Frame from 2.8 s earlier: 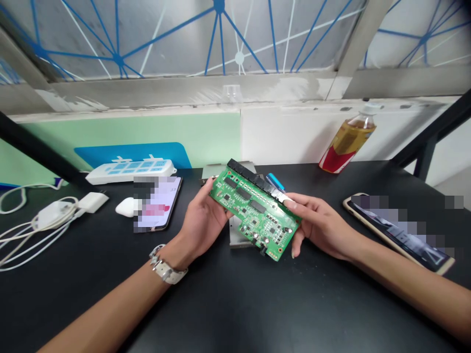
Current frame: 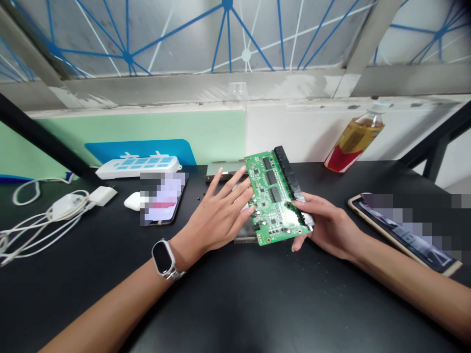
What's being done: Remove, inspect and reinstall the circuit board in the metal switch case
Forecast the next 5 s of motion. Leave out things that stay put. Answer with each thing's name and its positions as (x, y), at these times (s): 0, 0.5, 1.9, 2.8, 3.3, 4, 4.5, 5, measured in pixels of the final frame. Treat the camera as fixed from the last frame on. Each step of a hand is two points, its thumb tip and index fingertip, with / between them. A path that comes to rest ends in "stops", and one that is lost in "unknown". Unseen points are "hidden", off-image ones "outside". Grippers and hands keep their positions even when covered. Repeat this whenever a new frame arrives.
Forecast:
green circuit board: (276, 195) (277, 202) (278, 220) (284, 267) (255, 194) (269, 191) (271, 202) (281, 202)
left hand: (252, 211)/(260, 191) (247, 203)/(252, 196) (235, 187)/(231, 195) (272, 234)/(257, 246) (249, 189)/(244, 197) (259, 207)/(252, 206) (285, 238)/(268, 218) (298, 262)/(282, 217)
right hand: (291, 207)/(276, 199) (290, 205)/(277, 199) (288, 210)/(273, 193) (292, 233)/(268, 220) (289, 197)/(274, 194) (288, 201)/(283, 199) (277, 211)/(265, 201) (282, 210)/(260, 213)

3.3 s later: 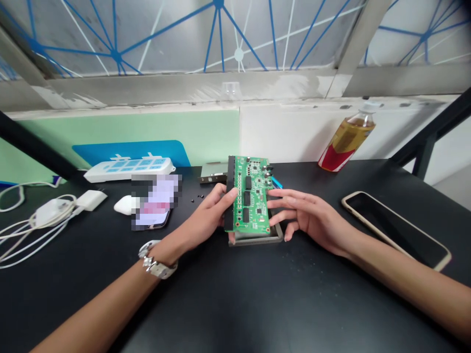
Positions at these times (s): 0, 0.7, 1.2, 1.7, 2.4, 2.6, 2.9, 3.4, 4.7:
green circuit board: (249, 196) (263, 193) (265, 204) (274, 204) (269, 205) (261, 197) (262, 191) (252, 198) (261, 204)
left hand: (243, 191)/(238, 199) (253, 210)/(246, 208) (278, 241)/(261, 221) (292, 266)/(276, 220) (288, 256)/(269, 216) (261, 209)/(248, 209) (251, 199)/(245, 207) (247, 191)/(250, 194) (248, 191)/(241, 187)
right hand: (283, 199)/(268, 195) (282, 202)/(277, 200) (271, 213)/(259, 202) (276, 212)/(254, 215) (273, 214)/(261, 210) (277, 206)/(273, 202) (280, 205)/(276, 194) (278, 242)/(264, 196) (282, 213)/(266, 213)

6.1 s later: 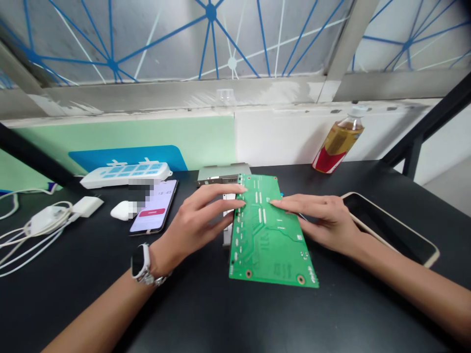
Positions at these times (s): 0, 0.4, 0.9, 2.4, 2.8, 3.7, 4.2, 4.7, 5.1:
green circuit board: (268, 230) (262, 223) (265, 226) (266, 191) (273, 201) (270, 203) (270, 203) (277, 205) (280, 205)
left hand: (235, 214)/(249, 206) (235, 216)/(239, 171) (237, 222)/(233, 167) (253, 221)/(244, 220) (255, 229)/(258, 221) (246, 222)/(248, 209) (245, 221)/(243, 213) (250, 230)/(248, 215) (254, 242)/(247, 182)
right hand: (290, 216)/(272, 208) (284, 220)/(270, 211) (284, 219)/(270, 209) (274, 205)/(276, 217) (273, 203)/(270, 210) (273, 206)/(273, 216) (274, 207)/(273, 216) (278, 210)/(279, 218) (289, 211)/(277, 206)

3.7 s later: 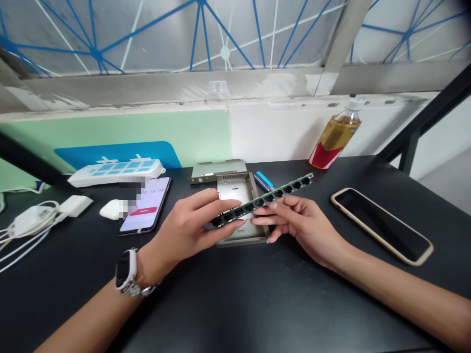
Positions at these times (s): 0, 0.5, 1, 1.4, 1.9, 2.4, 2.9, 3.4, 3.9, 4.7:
green circuit board: (263, 200) (263, 200) (270, 202) (273, 202) (279, 204) (276, 203) (270, 203) (278, 218) (232, 204) (221, 213)
left hand: (238, 220)/(241, 207) (237, 220)/(235, 211) (243, 228)/(240, 213) (247, 241)/(239, 179) (243, 238)/(244, 184) (251, 245)/(242, 185) (229, 208)/(237, 205) (246, 210)/(249, 210) (224, 189)/(219, 203) (218, 202)/(206, 211)
right hand: (266, 203)/(266, 213) (267, 204)/(267, 213) (272, 208)/(273, 216) (282, 208)/(271, 203) (279, 220)/(283, 227) (287, 205)/(276, 214) (280, 203)/(273, 214) (283, 221)/(265, 244) (260, 219)/(277, 241) (219, 190)/(228, 196)

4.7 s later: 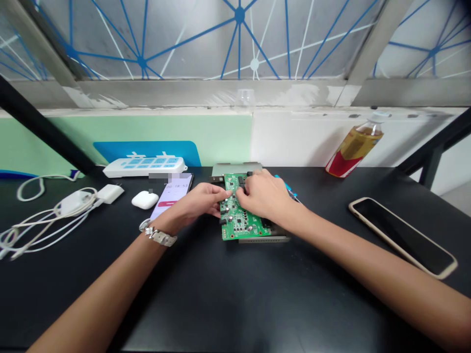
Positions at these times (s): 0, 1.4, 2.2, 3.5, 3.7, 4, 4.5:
green circuit board: (243, 210) (235, 211) (223, 212) (250, 211) (253, 212) (259, 209) (264, 210)
left hand: (244, 199)/(230, 206) (232, 206)/(227, 198) (221, 202)/(218, 199) (245, 210)/(231, 208) (257, 223)/(237, 207) (270, 248)/(259, 231) (263, 243)/(268, 230)
right hand: (241, 188)/(247, 195) (235, 189)/(241, 195) (226, 191)/(232, 193) (251, 193)/(258, 195) (255, 194)/(262, 196) (256, 195)/(263, 197) (264, 195)/(270, 197)

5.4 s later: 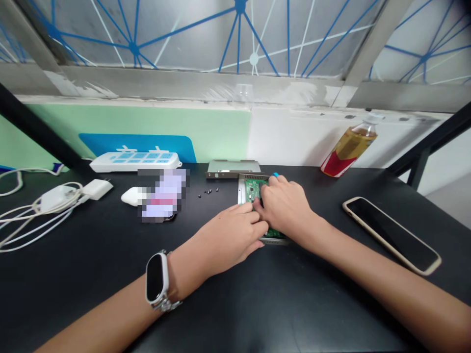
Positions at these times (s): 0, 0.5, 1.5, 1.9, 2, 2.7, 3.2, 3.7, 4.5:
green circuit board: (261, 206) (261, 208) (261, 211) (253, 213) (252, 215) (254, 232) stops
metal switch case tray: (262, 209) (262, 209) (262, 212) (255, 214) (254, 216) (256, 231) stops
blue-handled screwdriver: (276, 176) (276, 176) (291, 195) (296, 201) (295, 201) (304, 161) (259, 181) (292, 161) (288, 165)
small black screw: hidden hidden hidden hidden hidden hidden (213, 193) (216, 179) (222, 190)
left hand: (260, 244)/(255, 245) (259, 243)/(250, 245) (255, 244)/(245, 244) (257, 257)/(245, 256) (257, 260)/(246, 261) (226, 175)/(224, 195) (205, 166)/(208, 173) (222, 192)/(221, 182) (216, 193)/(217, 197)
right hand: (259, 197)/(266, 203) (261, 195)/(267, 202) (262, 186)/(275, 193) (293, 200)/(300, 202) (294, 204)/(299, 206) (278, 155)/(273, 174) (234, 179)/(235, 190) (262, 153)/(261, 169) (260, 158)/(259, 173)

